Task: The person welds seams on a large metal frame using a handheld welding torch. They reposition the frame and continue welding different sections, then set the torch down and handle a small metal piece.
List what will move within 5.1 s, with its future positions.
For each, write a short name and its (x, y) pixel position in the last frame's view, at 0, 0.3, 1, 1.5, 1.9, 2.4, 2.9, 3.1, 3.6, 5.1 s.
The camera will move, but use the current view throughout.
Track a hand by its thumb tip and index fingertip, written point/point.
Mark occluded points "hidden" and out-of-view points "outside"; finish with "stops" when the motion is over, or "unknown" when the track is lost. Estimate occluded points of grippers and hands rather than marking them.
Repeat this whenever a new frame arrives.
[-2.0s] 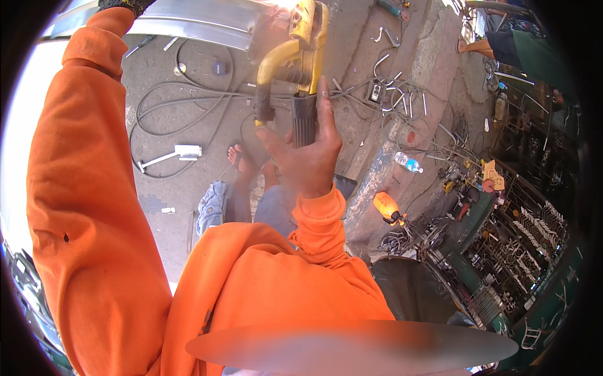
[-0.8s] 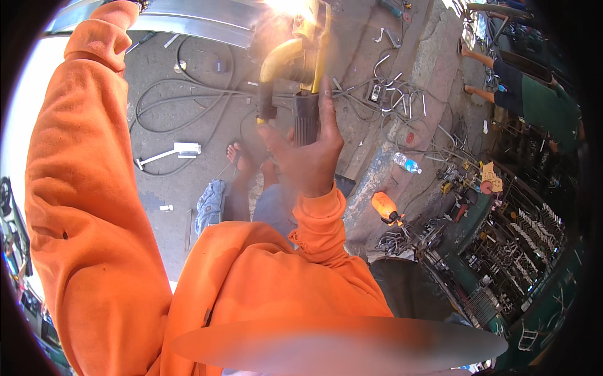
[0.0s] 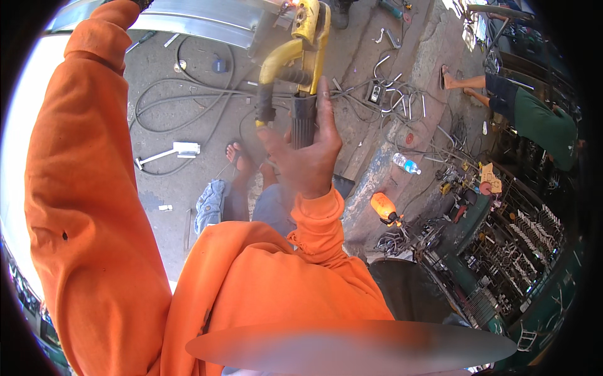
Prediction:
yellow electrode holder (welding torch): (303, 71) (302, 72) (304, 71) (300, 79) (301, 87) (298, 93) (308, 63) (304, 65) (298, 77) (309, 112)
right hand: (262, 135)/(316, 81) (262, 132)/(320, 80) (263, 135)/(317, 80) (262, 139)/(317, 86) (263, 149)/(313, 96) (262, 151)/(313, 98) (264, 129)/(316, 77) (265, 128)/(317, 74) (260, 143)/(319, 84) (305, 158)/(324, 132)

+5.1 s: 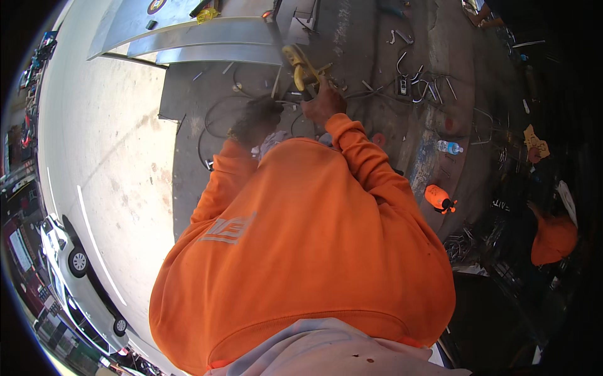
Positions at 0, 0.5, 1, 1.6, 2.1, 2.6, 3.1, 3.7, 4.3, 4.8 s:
yellow electrode holder (welding torch): (303, 71) (323, 66) (335, 71) (329, 70) (339, 70) (391, 87) (317, 56) (195, 102) (188, 95) (198, 88)
thin welding rod: (276, 83) (170, 114) (191, 55) (201, 37) (283, 16) (369, 13) outside (233, 55) (214, 86) (231, 77)
thin welding rod: (279, 85) (168, 107) (170, 88) (179, 45) (207, 40) (174, 81) outside outside outside outside
left hand: (269, 106)/(274, 102) (182, 115)/(185, 112) (225, 57)/(210, 40) (219, 38)/(224, 28) (233, 39)/(234, 30) (200, 89)/(201, 82) (177, 3)/outside outside outside outside
right hand: (309, 102)/(321, 85) (312, 78)/(310, 78) (340, 97)/(319, 84) (338, 101)/(319, 98) (337, 102)/(330, 86) (384, 109)/(381, 89) (282, 62)/(313, 62) (164, 93)/(210, 111) (161, 78)/(199, 106) (170, 67)/(202, 99)

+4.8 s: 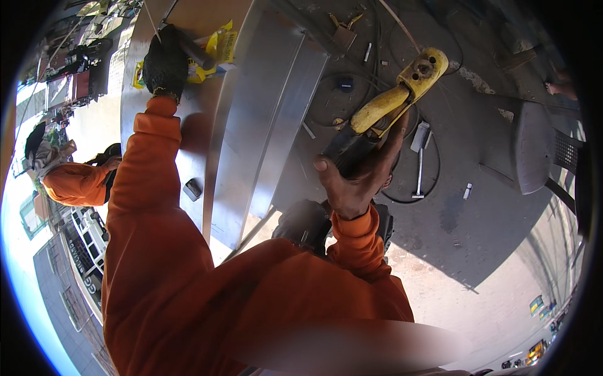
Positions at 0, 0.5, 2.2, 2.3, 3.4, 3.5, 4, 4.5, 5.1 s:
yellow electrode holder (welding torch): (388, 108) (375, 107) (355, 102) (355, 102) (351, 109) (351, 108) (347, 105) (358, 112) (345, 109)
thin welding rod: (398, 21) (361, 22) (338, 25) (337, 24) (336, 29) (336, 28) (332, 28) (351, 35) (333, 31)
thin welding rod: (153, 23) (139, 25) (134, 19) stops
left hand: (176, 36)/(174, 32) (166, 54)/(165, 35) (166, 58)/(164, 35) (166, 58)/(165, 35) (166, 58)/(162, 36) (166, 57)/(161, 35) (168, 51)/(165, 32) (166, 56)/(164, 35) (167, 55)/(163, 33)
right hand: (307, 162)/(407, 114) (315, 157)/(390, 111) (305, 152)/(373, 106) (305, 151)/(372, 105) (306, 157)/(362, 112) (307, 155)/(365, 111) (299, 150)/(368, 106) (364, 144)/(337, 112) (296, 162)/(363, 115)

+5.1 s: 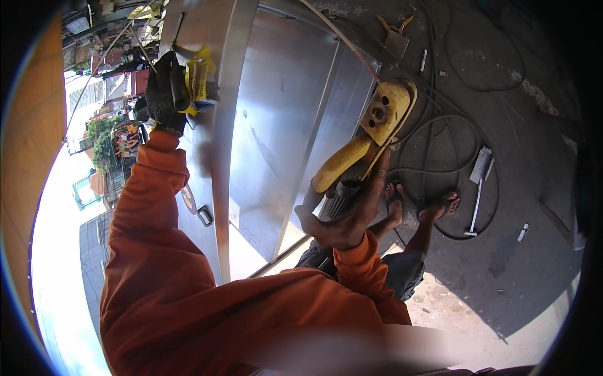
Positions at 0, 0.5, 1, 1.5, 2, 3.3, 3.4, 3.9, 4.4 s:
yellow electrode holder (welding torch): (366, 143) (351, 145) (366, 143) (358, 142) (363, 144) (365, 143) (364, 143) (307, 155) (355, 149)
thin welding rod: (343, 36) (326, 38) (344, 37) (334, 37) (341, 37) (343, 37) (339, 37) (268, 59) (331, 41)
right hand: (303, 205)/(388, 154) (296, 194)/(379, 150) (305, 203)/(385, 154) (298, 207)/(381, 153) (296, 209)/(382, 152) (299, 205)/(388, 164) (300, 204)/(385, 154) (290, 191)/(349, 161) (295, 199)/(380, 154)

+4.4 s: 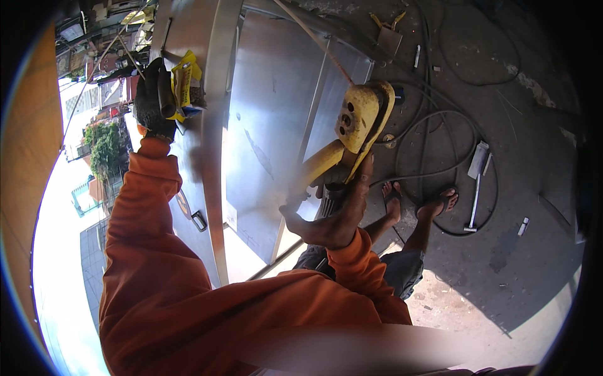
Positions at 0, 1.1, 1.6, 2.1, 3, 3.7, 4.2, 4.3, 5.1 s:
yellow electrode holder (welding torch): (345, 150) (356, 147) (346, 143) (345, 145) (365, 148) (354, 135) (360, 143) (370, 149) (361, 137)
thin welding rod: (317, 39) (332, 38) (317, 37) (314, 39) (340, 35) (322, 30) (327, 35) (343, 38) (326, 33)
right hand: (286, 202)/(371, 154) (288, 209)/(369, 151) (286, 204)/(371, 149) (284, 203)/(368, 150) (290, 206)/(370, 155) (292, 202)/(373, 143) (299, 211)/(377, 153) (301, 209)/(380, 152) (299, 202)/(376, 147)

